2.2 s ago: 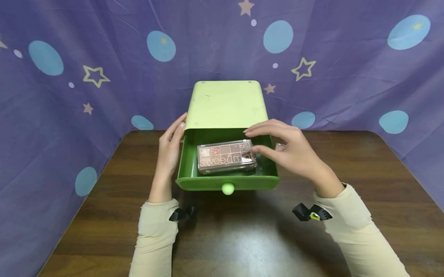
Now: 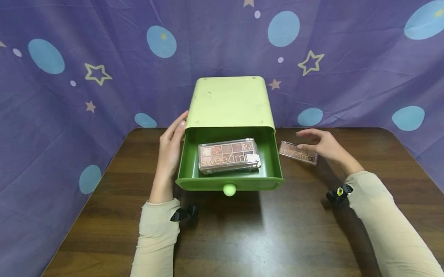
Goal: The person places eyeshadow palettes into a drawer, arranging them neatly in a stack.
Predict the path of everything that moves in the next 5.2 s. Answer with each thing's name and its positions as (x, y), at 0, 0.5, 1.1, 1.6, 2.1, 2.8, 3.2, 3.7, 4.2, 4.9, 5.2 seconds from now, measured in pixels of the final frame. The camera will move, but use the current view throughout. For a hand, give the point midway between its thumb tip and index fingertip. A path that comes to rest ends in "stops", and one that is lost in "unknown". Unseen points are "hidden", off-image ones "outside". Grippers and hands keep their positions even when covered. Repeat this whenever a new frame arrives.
clear-cased eyeshadow palette: (298, 152) (298, 152) (297, 152) (297, 150) (297, 149) (303, 147) (309, 145) (308, 147) (288, 152) (255, 143) (243, 141)
right hand: (292, 140) (291, 151) (291, 152) (293, 149) (294, 148) (299, 149) (306, 148) (306, 151) (285, 155) (254, 150) (242, 148)

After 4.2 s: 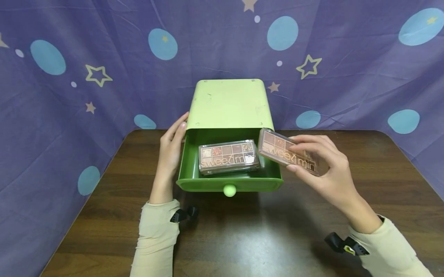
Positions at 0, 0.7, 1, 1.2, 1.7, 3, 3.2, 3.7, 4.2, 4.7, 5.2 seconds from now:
green top drawer with round knob: (230, 165) (230, 165) (230, 165) (230, 165) (230, 165) (230, 165) (229, 164) (230, 158) (230, 152) (230, 147) (229, 143)
clear-cased eyeshadow palette: (289, 152) (256, 144) (245, 142) (238, 144) (227, 154) (227, 153) (227, 153) (227, 146) (227, 139) (227, 134) (227, 131)
right hand: (285, 157) (254, 152) (243, 149) (235, 150) (224, 161) (219, 199) (217, 196) (221, 185) (222, 172) (222, 162) (222, 153)

